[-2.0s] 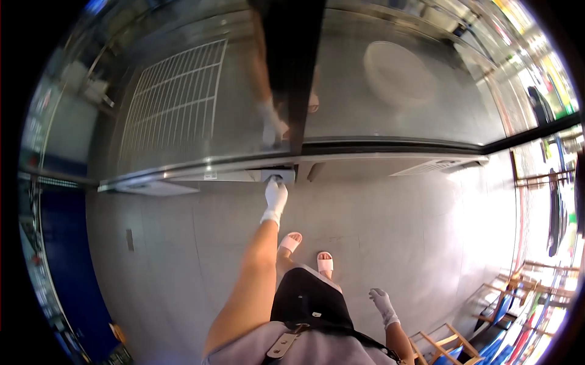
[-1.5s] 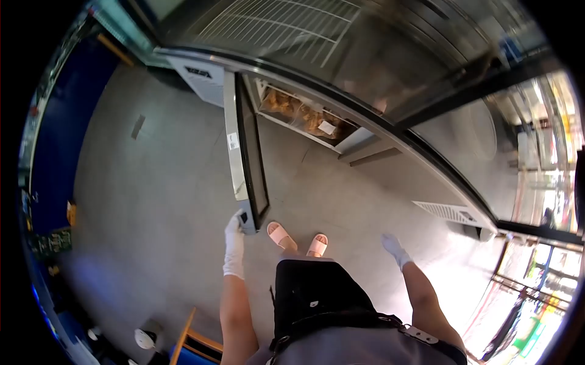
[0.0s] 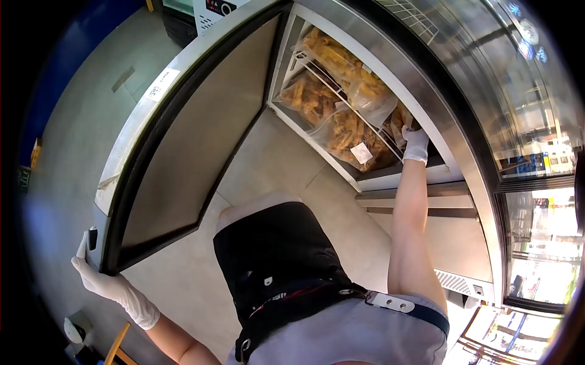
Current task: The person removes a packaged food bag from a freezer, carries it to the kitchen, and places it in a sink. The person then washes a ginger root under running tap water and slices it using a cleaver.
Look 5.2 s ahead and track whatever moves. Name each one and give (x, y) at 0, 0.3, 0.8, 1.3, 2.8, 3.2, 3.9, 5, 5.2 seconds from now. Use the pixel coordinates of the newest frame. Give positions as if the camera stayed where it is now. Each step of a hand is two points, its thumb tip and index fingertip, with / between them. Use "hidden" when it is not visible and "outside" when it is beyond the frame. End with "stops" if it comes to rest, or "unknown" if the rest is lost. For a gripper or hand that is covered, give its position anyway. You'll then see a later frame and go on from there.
stainless steel freezer door: (187, 146) (186, 143) (188, 140) (187, 139) (255, 160) (312, 135) (312, 135) hidden hidden
orange packaged food bag with white label: (400, 123) (406, 125) (407, 129) (393, 125) (465, 303) (487, 312) (447, 315) hidden hidden
left hand: (74, 258)/(84, 234) (72, 256)/(82, 232) (75, 256)/(83, 233) (73, 256)/(83, 233) (311, 334)/(299, 306) outside/(273, 352) outside unknown
right hand: (427, 122)/(420, 119) (431, 130)/(425, 121) (427, 143)/(421, 134) (410, 137)/(405, 130) (480, 326)/(460, 315) (498, 324)/(479, 319) (505, 352)/(405, 317) unknown

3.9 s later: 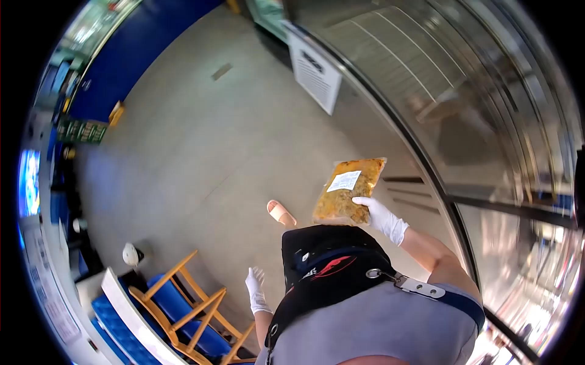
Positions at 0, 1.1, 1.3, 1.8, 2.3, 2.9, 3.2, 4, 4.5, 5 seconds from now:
orange packaged food bag with white label: (348, 190) (92, 146) (82, 150) (66, 151) (54, 159) (47, 158) (45, 156) (46, 133) (49, 116) (54, 99)
left hand: (249, 267)/(257, 267) (154, 250)/(162, 250) (151, 244)/(158, 243) (74, 198)/(77, 200) (86, 216)/(88, 220) (52, 184)/(54, 185) (58, 194)/(60, 195) (47, 152)/(48, 154) (54, 149)/(54, 151) (55, 116)/(56, 117)
right hand: (356, 199)/(348, 194) (91, 142)/(97, 143) (81, 146)/(85, 148) (65, 146)/(68, 149) (53, 156)/(55, 157) (47, 156)/(48, 157) (44, 154)/(46, 156) (46, 133)/(47, 134) (49, 115)/(50, 115) (54, 99)/(55, 99)

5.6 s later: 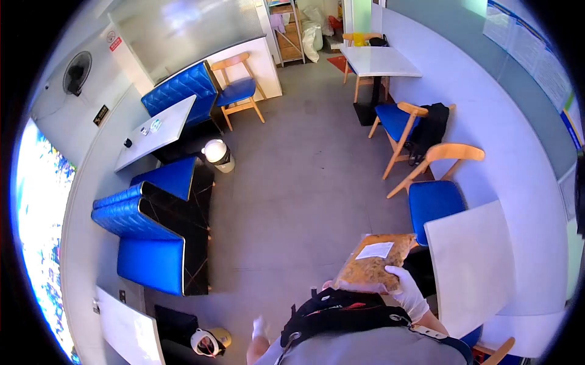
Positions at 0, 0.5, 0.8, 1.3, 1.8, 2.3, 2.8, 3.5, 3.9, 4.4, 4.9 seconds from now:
orange packaged food bag with white label: (376, 261) (333, 98) (317, 56) (317, 31) (308, 12) (320, 4) outside outside outside (427, 10) (450, 19)
left hand: (270, 317)/(265, 316) (269, 187)/(268, 190) (269, 176)/(266, 179) (287, 63)/(288, 68) (274, 72)/(273, 74) (302, 27)/(302, 30) (306, 33)/(303, 33) (371, 7)/(372, 9) (398, 8)/(399, 10) (427, 21)/(427, 24) (441, 27)/(441, 29)
right hand: (390, 270)/(383, 265) (350, 116)/(344, 122) (329, 71)/(326, 76) (325, 41)/(324, 45) (313, 19)/(311, 23) (323, 10)/(323, 13) (337, 5)/(337, 7) (376, 0)/(377, 2) (400, 3)/(401, 5) (426, 14)/(427, 17) (449, 23)/(450, 25)

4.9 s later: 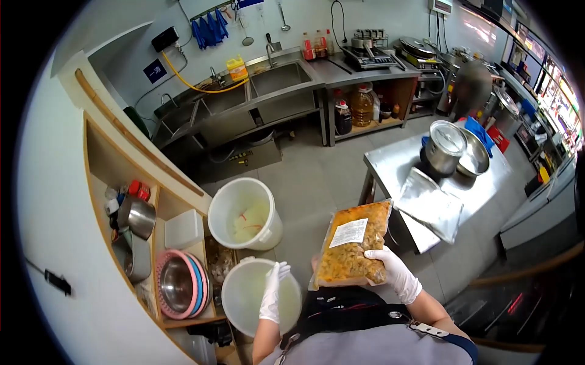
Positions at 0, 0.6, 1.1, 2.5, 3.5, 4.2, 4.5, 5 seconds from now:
orange packaged food bag with white label: (353, 244) (317, 126) (303, 82) (292, 107) (286, 114) stops
large sprouted ginger root: hidden hidden (237, 132) (237, 132) (237, 132) (237, 132) (235, 134) (224, 134)
left hand: (276, 263)/(285, 263) (279, 144)/(286, 148) (268, 99)/(273, 102) (288, 115)/(289, 117) (232, 125)/(232, 128) (238, 138)/(235, 137) (240, 135)/(238, 138) (228, 138)/(227, 139)
right hand: (369, 254)/(359, 243) (327, 128)/(324, 127) (307, 83)/(306, 83) (297, 101)/(298, 106) (245, 94)/(246, 95) (224, 93)/(224, 93) (226, 93)/(225, 93) (237, 121)/(237, 121)

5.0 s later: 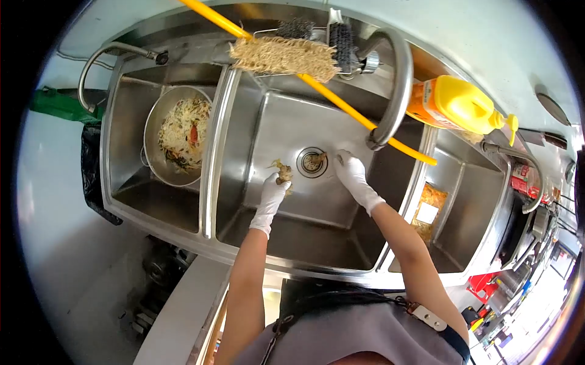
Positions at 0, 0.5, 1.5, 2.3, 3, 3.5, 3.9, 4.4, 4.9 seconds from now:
large sprouted ginger root: (284, 172) (273, 175) (308, 176) (319, 172) (332, 155) (344, 152) (330, 156) (320, 161) (323, 151)
small ginger piece: (316, 161) (314, 158) (331, 185) (361, 193) (370, 196) (370, 196) (373, 205) (377, 216) (381, 228)
metal faucet handle: (370, 63) (370, 63) (370, 63) (370, 63) (372, 66) (379, 74) stops
left hand: (289, 183)/(286, 177) (277, 186)/(276, 178) (317, 185)/(312, 175) (326, 183)/(326, 169) (333, 159)/(335, 151) (345, 147)/(347, 142) (331, 142)/(334, 147) (318, 150)/(322, 153) (334, 152)/(334, 148)
right hand: (338, 160)/(338, 153) (320, 160)/(322, 156) (343, 194)/(341, 183) (364, 200)/(369, 195) (387, 79)/(379, 63) (382, 136)/(384, 121) (356, 180)/(356, 174) (333, 210)/(336, 204) (383, 234)/(380, 229)

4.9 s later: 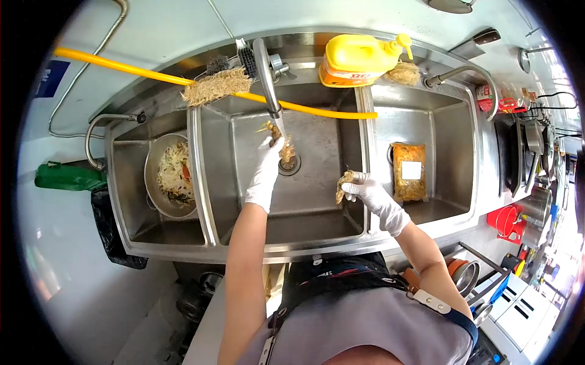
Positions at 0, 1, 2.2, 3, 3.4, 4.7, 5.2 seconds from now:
large sprouted ginger root: (282, 144) (300, 159) (300, 159) (300, 159) (300, 159) (296, 147) (291, 132)
small ginger piece: (345, 184) (321, 190) (291, 334) hidden hidden hidden hidden
left hand: (282, 139)/(283, 136) (285, 242)/(294, 226) (356, 357)/(354, 350) (314, 353)/(314, 345) (289, 314)/(294, 300) (270, 151)/(272, 151) (288, 129)/(286, 125)
right hand: (343, 186)/(341, 184) (319, 197)/(317, 198) (286, 336)/(288, 336) (297, 307)/(296, 305) (299, 149)/(293, 146) (300, 151)/(302, 142) (290, 133)/(291, 127)

